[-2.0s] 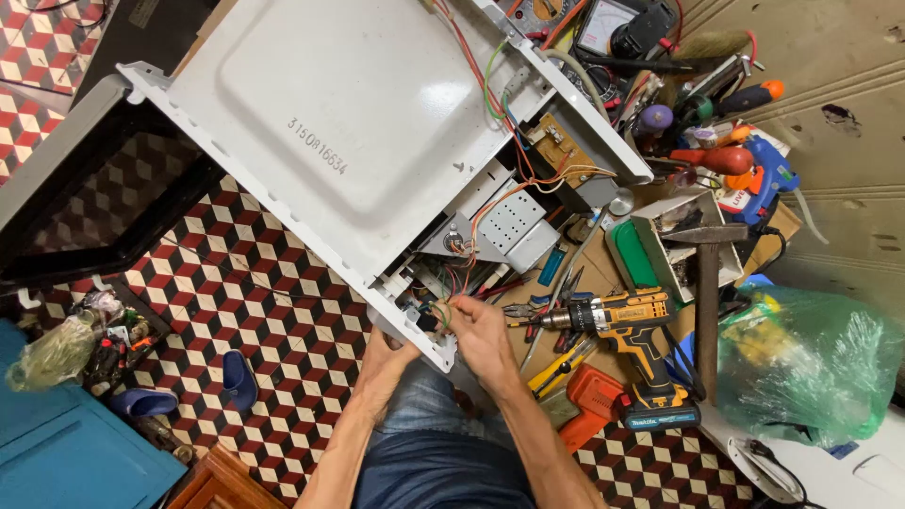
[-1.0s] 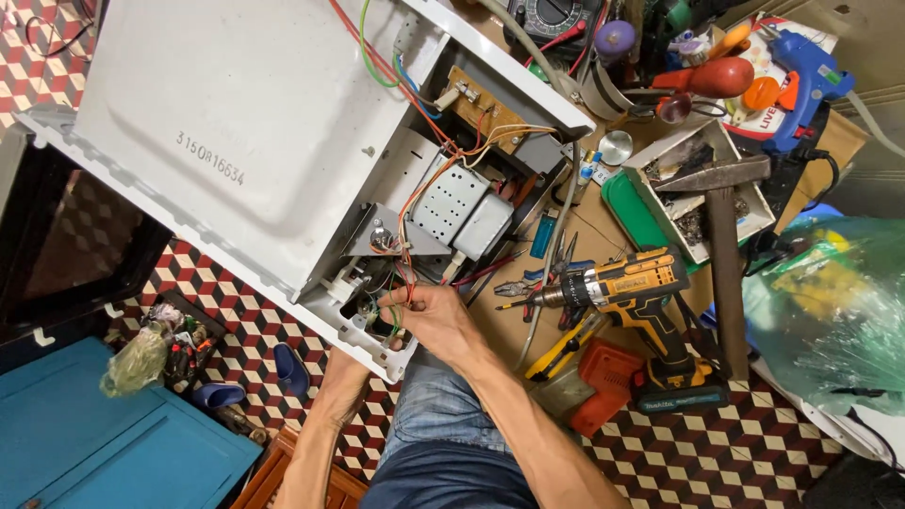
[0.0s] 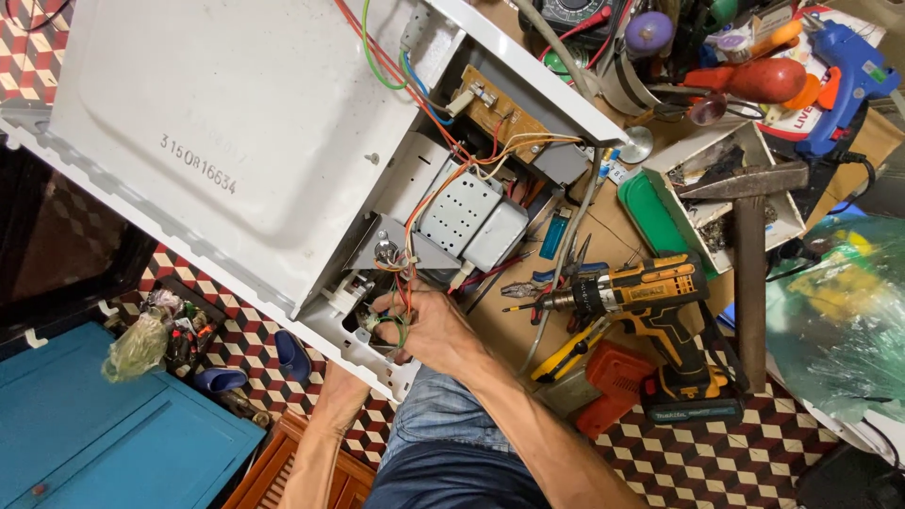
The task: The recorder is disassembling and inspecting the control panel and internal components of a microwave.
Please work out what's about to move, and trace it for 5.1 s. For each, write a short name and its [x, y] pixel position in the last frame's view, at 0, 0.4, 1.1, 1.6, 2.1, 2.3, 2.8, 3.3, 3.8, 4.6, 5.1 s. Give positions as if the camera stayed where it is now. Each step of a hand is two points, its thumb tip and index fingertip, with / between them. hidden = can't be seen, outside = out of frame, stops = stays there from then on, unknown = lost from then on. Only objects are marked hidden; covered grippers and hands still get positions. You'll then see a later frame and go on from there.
white microwave control panel: hidden hidden [330, 379] [339, 357] [344, 356] [342, 356] [368, 365] [382, 378] [394, 380] [404, 376] [376, 368]
left hand: [389, 367]/[385, 363] [382, 364]/[383, 370] [384, 382]/[383, 367] [391, 380]/[339, 333] [386, 388]/[324, 336] [385, 388]/[322, 334] [361, 379]/[346, 329] [340, 371]/[357, 325] [349, 370]/[364, 326] [354, 362]/[374, 316] [327, 350]/[348, 308]
right hand: [378, 333]/[375, 312] [375, 337]/[378, 322] [380, 328]/[383, 316] [388, 308]/[390, 296] [376, 308]/[379, 296] [378, 309]/[379, 289] [393, 320]/[397, 301] [396, 318]/[398, 326] [409, 327]/[409, 332] [416, 332]/[408, 325] [587, 312]/[570, 315]

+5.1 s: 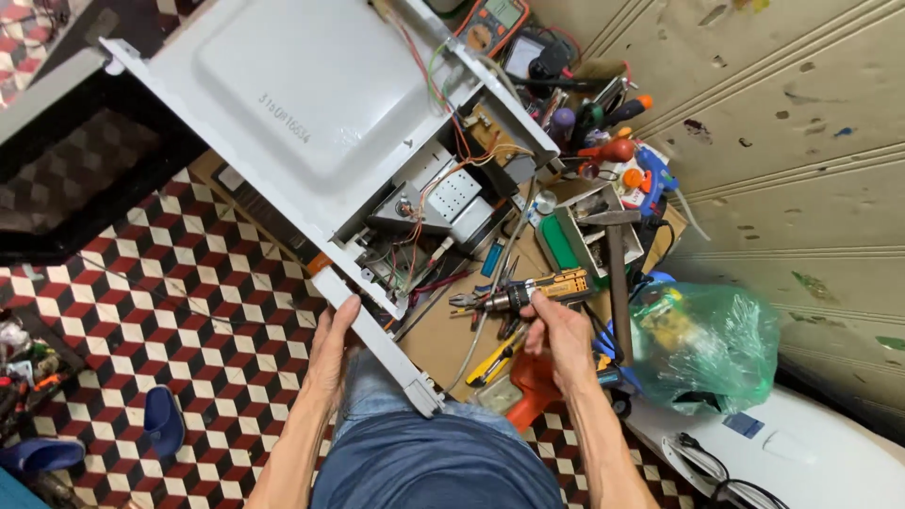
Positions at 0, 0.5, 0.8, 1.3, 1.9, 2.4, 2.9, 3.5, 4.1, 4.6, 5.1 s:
white microwave control panel: [376, 339] [371, 318] [366, 308] [382, 352] [381, 353] [384, 339] [379, 345] [371, 336] [371, 335] [364, 335] [360, 331]
orange-handled knife: hidden hidden hidden hidden [712, 131] [501, 365] [437, 356] [417, 343] [430, 345] [419, 341] [417, 342]
left hand: [350, 305]/[348, 295] [339, 277]/[355, 287] [334, 269]/[352, 277] [333, 311]/[357, 296] [335, 311]/[362, 300] [362, 326]/[347, 299] [351, 326]/[340, 304] [358, 328]/[339, 300] [352, 322]/[333, 295] [351, 327]/[327, 296] [367, 335]/[320, 297]
right hand: [539, 302]/[524, 314] [626, 236]/[599, 238] [665, 163]/[663, 148] [617, 127]/[615, 123] [755, 145]/[749, 140] [506, 401]/[494, 395] [447, 361]/[447, 358] [425, 354]/[434, 358] [425, 360]/[434, 346] [431, 353]/[433, 345] [429, 352]/[429, 343]

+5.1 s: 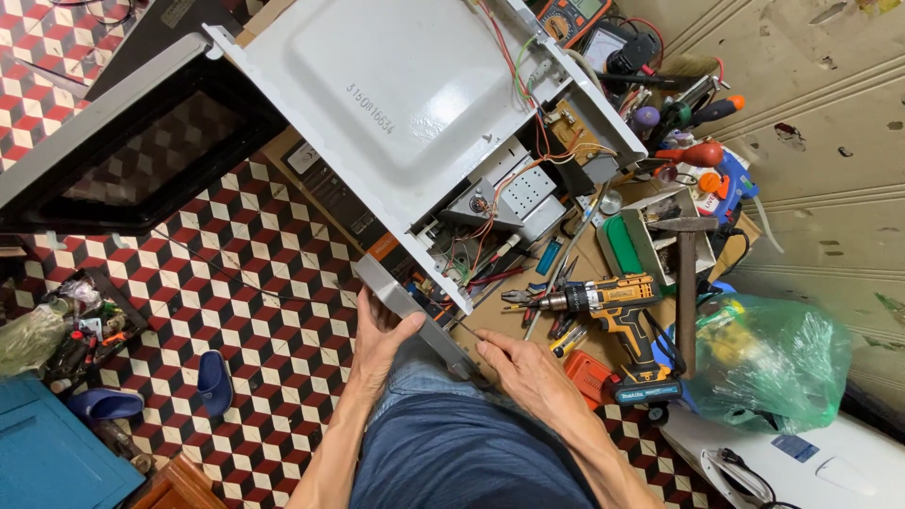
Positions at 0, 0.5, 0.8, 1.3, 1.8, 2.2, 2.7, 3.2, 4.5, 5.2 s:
left hand: [421, 321]/[374, 278] [425, 323]/[374, 280] [428, 325]/[375, 281] [426, 324]/[376, 284] [430, 324]/[372, 283] [430, 324]/[368, 291] [435, 328]/[374, 293] [439, 333]/[375, 293] stops
right hand: [484, 345]/[482, 334] [485, 346]/[481, 338] [483, 346]/[485, 351] [478, 347]/[483, 357] [477, 347]/[480, 360] [475, 345]/[474, 364] [480, 352]/[483, 365] [484, 343]/[492, 355] [496, 343]/[493, 332] [507, 366]/[479, 314]

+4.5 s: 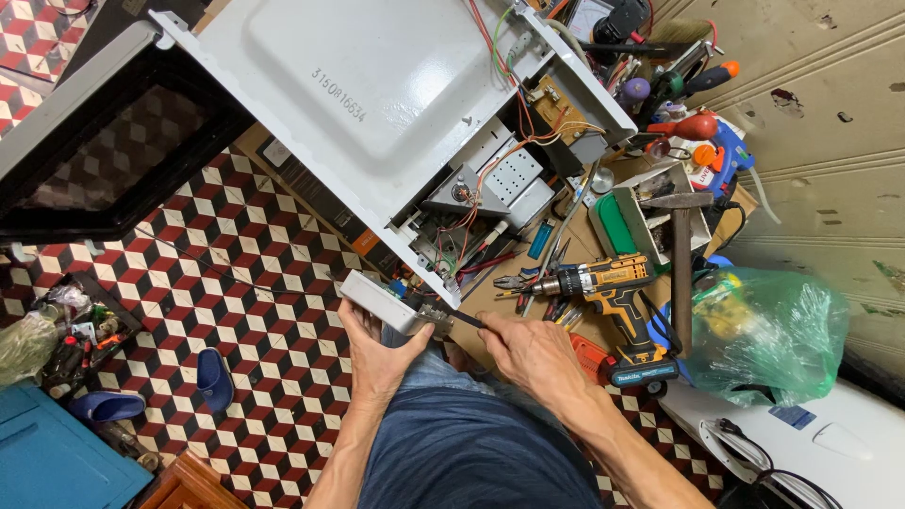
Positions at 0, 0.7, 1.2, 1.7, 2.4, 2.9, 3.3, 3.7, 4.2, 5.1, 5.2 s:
white microwave control panel: [387, 304] [385, 302] [384, 299] [388, 303] [381, 292] [363, 283] [363, 295] [366, 305] [367, 311] [372, 317] [372, 317]
orange-handled knife: [468, 320] [452, 313] [450, 315] [447, 318] [451, 316] [399, 337] [400, 340] [396, 346] stops
left hand: [430, 329]/[360, 286] [428, 325]/[356, 288] [429, 318]/[356, 286] [426, 322]/[355, 284] [409, 321]/[361, 268] [368, 309]/[361, 239] [363, 302]/[364, 243] [374, 306]/[365, 242] [372, 308]/[363, 245] [376, 305]/[373, 254] [369, 300]/[376, 262]
right hand: [486, 332]/[483, 321] [498, 355]/[468, 304] [496, 345]/[470, 297] [471, 345]/[462, 321] [441, 299]/[429, 299] [405, 289]/[406, 288] [398, 290]/[400, 287] [398, 288]/[399, 285] [403, 286]/[401, 283] [408, 292]/[407, 292] [404, 291]/[403, 293]

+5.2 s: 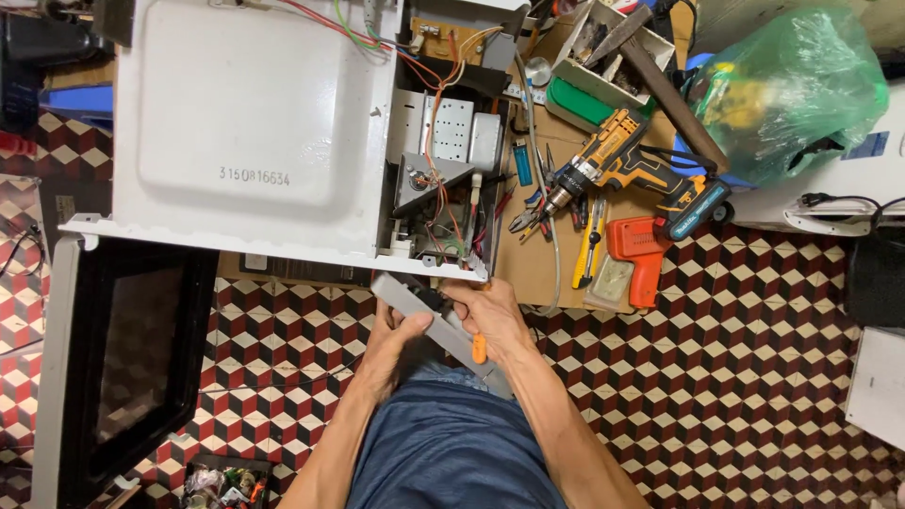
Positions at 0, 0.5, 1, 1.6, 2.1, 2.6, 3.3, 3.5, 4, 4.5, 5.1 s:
white microwave control panel: [438, 329] [464, 352] [483, 334] [485, 338] [481, 331] [484, 321] [484, 315] [486, 316] [489, 317] [493, 310] [499, 316]
orange-handled knife: [481, 339] [478, 326] [545, 236] [502, 241] stops
left hand: [426, 317]/[408, 285] [413, 305]/[440, 302] [433, 310]/[466, 300] [421, 312]/[458, 307] [422, 313]/[456, 307] [429, 317]/[454, 299] [484, 333]/[466, 321] [486, 333]/[469, 322] [423, 300]/[438, 291] [411, 283]/[425, 271] [413, 285]/[424, 277]
right hand: [447, 290]/[448, 292] [456, 292]/[446, 287] [553, 259]/[554, 241] [466, 312]/[477, 307] [460, 304]/[472, 298] [502, 302]/[501, 286] [512, 318]/[497, 311] [506, 314]/[493, 309] [504, 310]/[490, 294] [511, 302]/[504, 295] [513, 305]/[507, 298]

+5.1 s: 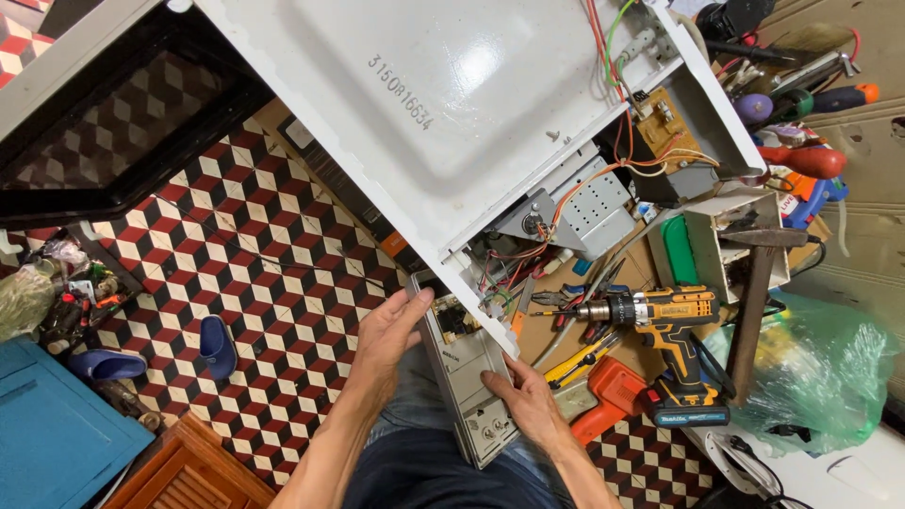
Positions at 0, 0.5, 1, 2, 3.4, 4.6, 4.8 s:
white microwave control panel: [468, 379] [484, 383] [495, 373] [474, 349] [490, 351] [482, 346] [484, 345]
left hand: [425, 294]/[438, 290] [446, 338]/[445, 315] [451, 323]/[450, 314] [430, 303]/[435, 291] [446, 306]/[454, 306] stops
right hand: [485, 374]/[483, 358] [497, 367]/[492, 344] [518, 359]/[511, 343] [544, 364]/[519, 344] [478, 343]/[501, 337] [458, 327]/[504, 362] [464, 331]/[499, 356]

